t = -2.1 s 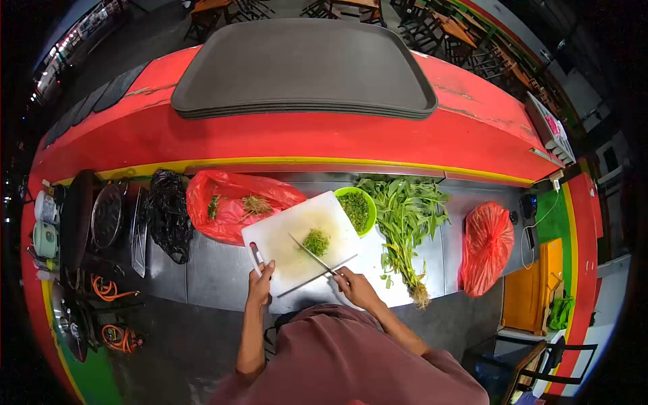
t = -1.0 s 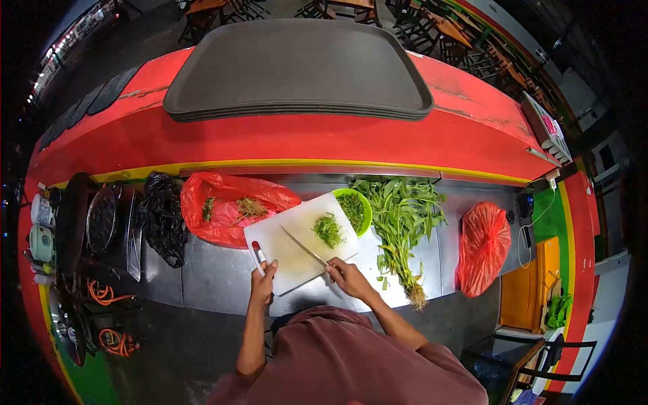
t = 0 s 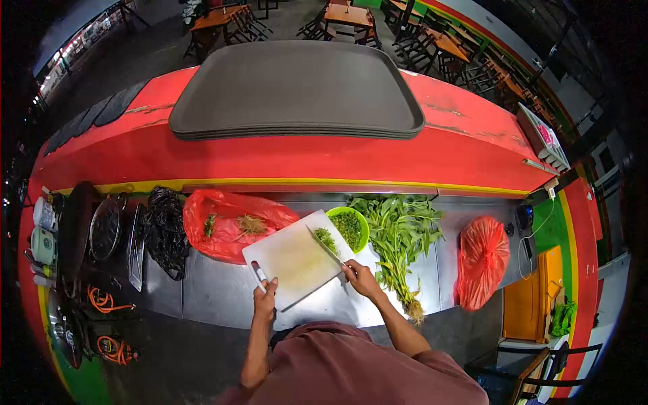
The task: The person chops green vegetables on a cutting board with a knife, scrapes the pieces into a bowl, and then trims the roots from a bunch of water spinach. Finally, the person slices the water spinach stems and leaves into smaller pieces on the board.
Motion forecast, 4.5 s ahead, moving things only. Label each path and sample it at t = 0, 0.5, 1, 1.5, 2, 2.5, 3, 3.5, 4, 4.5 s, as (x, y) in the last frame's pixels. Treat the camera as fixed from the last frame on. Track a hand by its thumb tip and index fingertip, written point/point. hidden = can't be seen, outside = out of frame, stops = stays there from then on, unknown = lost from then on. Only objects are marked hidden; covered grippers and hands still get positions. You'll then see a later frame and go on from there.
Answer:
white plastic cutting board: (298, 259) (300, 257) (298, 258) (296, 263) (295, 265) (293, 265) (293, 269) stops
kitchen knife: (328, 250) (333, 246) (329, 246) (331, 247) (339, 247) (344, 248) (326, 246) (331, 248) (320, 265) (309, 282)
left hand: (276, 276)/(274, 285) (279, 273)/(277, 283) (278, 274)/(276, 284) (276, 278)/(274, 288) (274, 280)/(274, 288) (274, 280)/(276, 284) (275, 281)/(275, 293) (275, 282)/(273, 292) (270, 287)/(269, 300) (274, 282)/(273, 295)
right hand: (343, 266)/(343, 266) (346, 257)/(346, 259) (340, 259)/(341, 262) (345, 257)/(344, 262) (352, 258)/(351, 264) (355, 260)/(355, 264) (339, 255)/(338, 259) (344, 257)/(341, 260) (342, 275)/(340, 278) (335, 287)/(333, 292)

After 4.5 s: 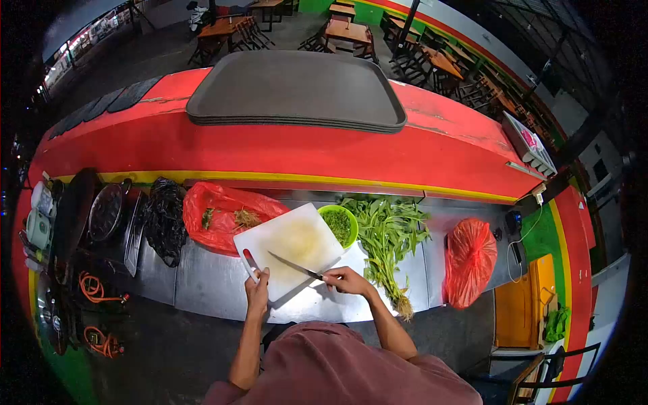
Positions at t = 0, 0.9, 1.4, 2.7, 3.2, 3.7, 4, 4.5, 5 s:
white plastic cutting board: (289, 251) (310, 296) stops
kitchen knife: (300, 268) (366, 274) (365, 289) (423, 273) (448, 264) (455, 252) (447, 258) (450, 259) (330, 268)
small bunch of water spinach: hidden hidden hidden (409, 254) (443, 241) (421, 248) (416, 263) (361, 250) (245, 288)
left hand: (266, 267)/(265, 279) (278, 297)/(271, 304) (279, 301)/(271, 301) (409, 277)/(405, 278) (440, 273)/(433, 272) (428, 276)/(423, 271) (430, 282)/(437, 269) (405, 285)/(410, 270) (296, 297)/(296, 292)
right hand: (324, 274)/(323, 279) (357, 289)/(356, 291) (359, 306)/(361, 308) (417, 291)/(415, 294) (437, 289)/(437, 285) (442, 276)/(447, 270) (438, 281)/(442, 276) (416, 280)/(425, 273) (322, 296)/(330, 292)

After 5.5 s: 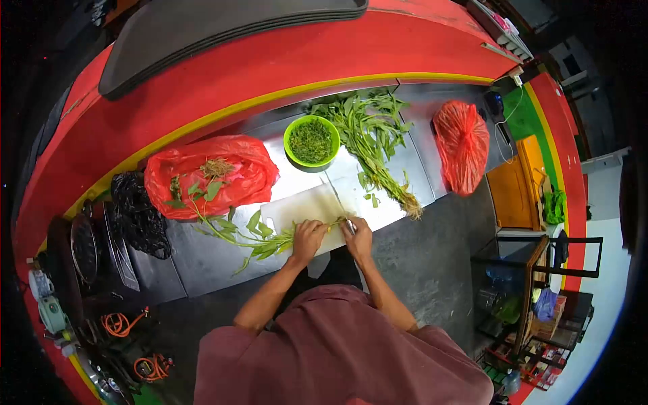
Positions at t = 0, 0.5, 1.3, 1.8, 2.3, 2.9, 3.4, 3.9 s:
white plastic cutting board: (303, 218) (303, 218) (303, 218) (303, 218) (303, 218) (303, 218) (312, 221) (303, 235)
kitchen knife: (340, 204) (343, 233) (329, 213) (367, 213) (370, 219) (376, 218) (378, 220) (385, 215)
small bunch of water spinach: (261, 241) (264, 233) (277, 229) (286, 228) (244, 243) (214, 267) (205, 289) (205, 289)
left hand: (326, 229)/(327, 223) (328, 229)/(328, 224) (329, 227)/(326, 223) (327, 226)/(326, 213) (279, 234)/(278, 227) (269, 225)/(262, 228) (274, 219)/(270, 226) (261, 242)/(262, 248)
right hand: (343, 221)/(349, 215) (357, 255)/(355, 246) (339, 229)/(337, 220) (365, 235)/(369, 233) (366, 239)/(371, 238) (362, 232)/(363, 239) stops

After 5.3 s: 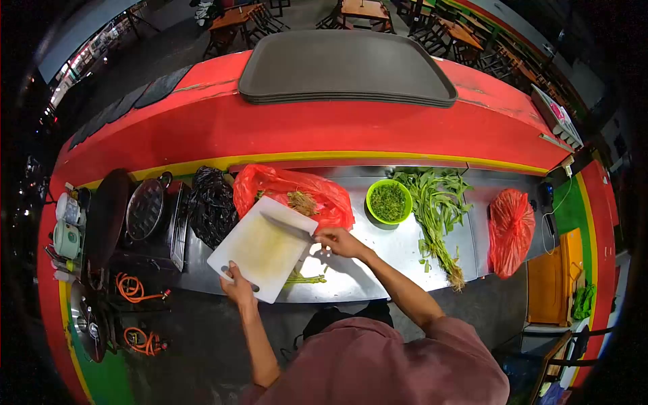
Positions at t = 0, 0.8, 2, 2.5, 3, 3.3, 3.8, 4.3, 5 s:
white plastic cutting board: (262, 248) (255, 235) (266, 250) (268, 251) (273, 241) (272, 243) (352, 281) (368, 271) (371, 271)
kitchen knife: (294, 229) (311, 233) (325, 216) (336, 209) (318, 211) (334, 220) (419, 259) (404, 279) (408, 274)
small bunch of water spinach: (292, 277) (292, 277) (292, 277) (292, 277) (292, 277) (292, 277) (292, 277) (292, 277) (303, 257)
left hand: (232, 261)/(233, 260) (235, 250)/(234, 249) (240, 254)/(235, 254) (243, 260)/(238, 261) (247, 257)/(243, 258) (241, 261)/(237, 263) (324, 273)/(320, 274) (345, 279)/(331, 255) (320, 282)/(320, 277)
right hand: (317, 238)/(313, 237) (323, 242)/(322, 240) (337, 224)/(337, 221) (345, 212)/(347, 211) (328, 224)/(329, 222) (348, 232)/(348, 229) (416, 276)/(411, 282) (398, 295)/(403, 297) (405, 294)/(407, 296)

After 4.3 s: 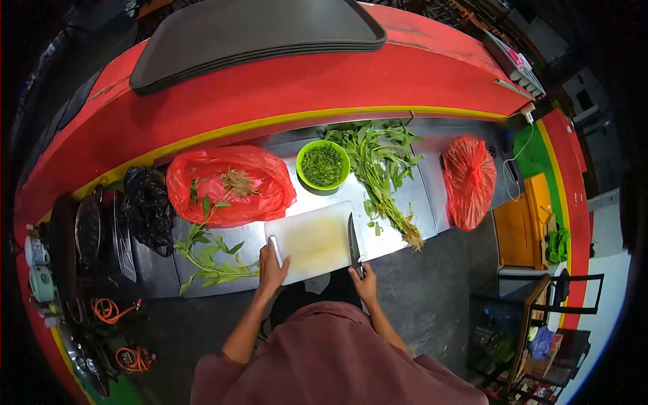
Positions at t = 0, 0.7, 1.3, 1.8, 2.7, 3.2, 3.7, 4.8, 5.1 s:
kitchen knife: (353, 246) (358, 240) (362, 245) (365, 241) (403, 245) (398, 232) (404, 246) (408, 245) (406, 241)
small bunch of water spinach: (211, 262) (213, 264) (210, 263) (223, 234) (350, 206) (398, 116) (361, 177) (357, 190) (357, 190)
left hand: (289, 256)/(269, 234) (263, 266)/(262, 259) (259, 266)/(258, 261) (275, 214)/(277, 208) (394, 250)/(390, 247) (446, 179)/(441, 176) (377, 232)/(379, 234) (410, 219)/(410, 217) (452, 190)/(454, 186)
right hand: (350, 265)/(357, 266) (359, 261)/(361, 263) (361, 265)/(363, 268) (363, 260)/(364, 263) (396, 260)/(393, 264) (391, 249)/(389, 254) (395, 262)/(392, 266) (401, 261)/(398, 266) (400, 258)/(397, 263)

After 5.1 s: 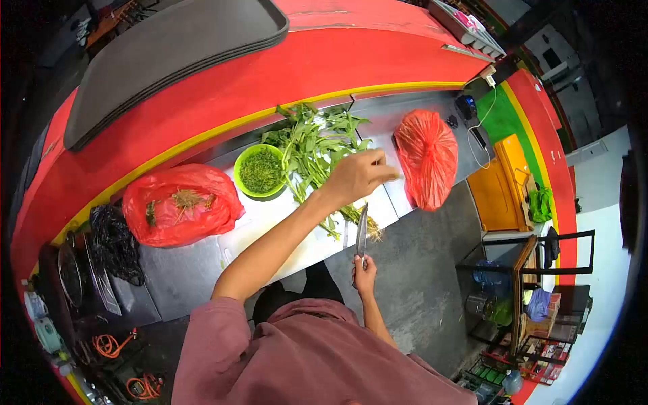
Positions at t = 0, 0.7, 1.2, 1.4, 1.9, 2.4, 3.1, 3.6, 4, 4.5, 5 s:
kitchen knife: (361, 234) (330, 255) (319, 261) (318, 253) (302, 265) (291, 270) (291, 273) (292, 273) (291, 274) (287, 275) (288, 281)
single water spinach stalk: (326, 154) (256, 213) (269, 224) (269, 221) (271, 215) (265, 216) (262, 214) (263, 218) (264, 221) (263, 238) (265, 240)
left hand: (388, 181)/(391, 176) (279, 245)/(280, 233) (277, 274)/(272, 269) (273, 273)/(271, 271) (277, 255)/(272, 251) (275, 253)/(270, 248) (275, 255)/(270, 250) (271, 254)/(271, 248) (268, 255)/(268, 250) (273, 271)/(268, 267) (275, 274)/(271, 270)
right hand: (357, 253)/(356, 258) (328, 274)/(327, 278) (321, 280)/(321, 284) (321, 273)/(321, 275) (312, 273)/(308, 274) (304, 280)/(299, 280) (302, 284)/(299, 278) (304, 285)/(303, 275) (304, 288)/(300, 282) (299, 289)/(295, 288) (299, 292)/(296, 291)

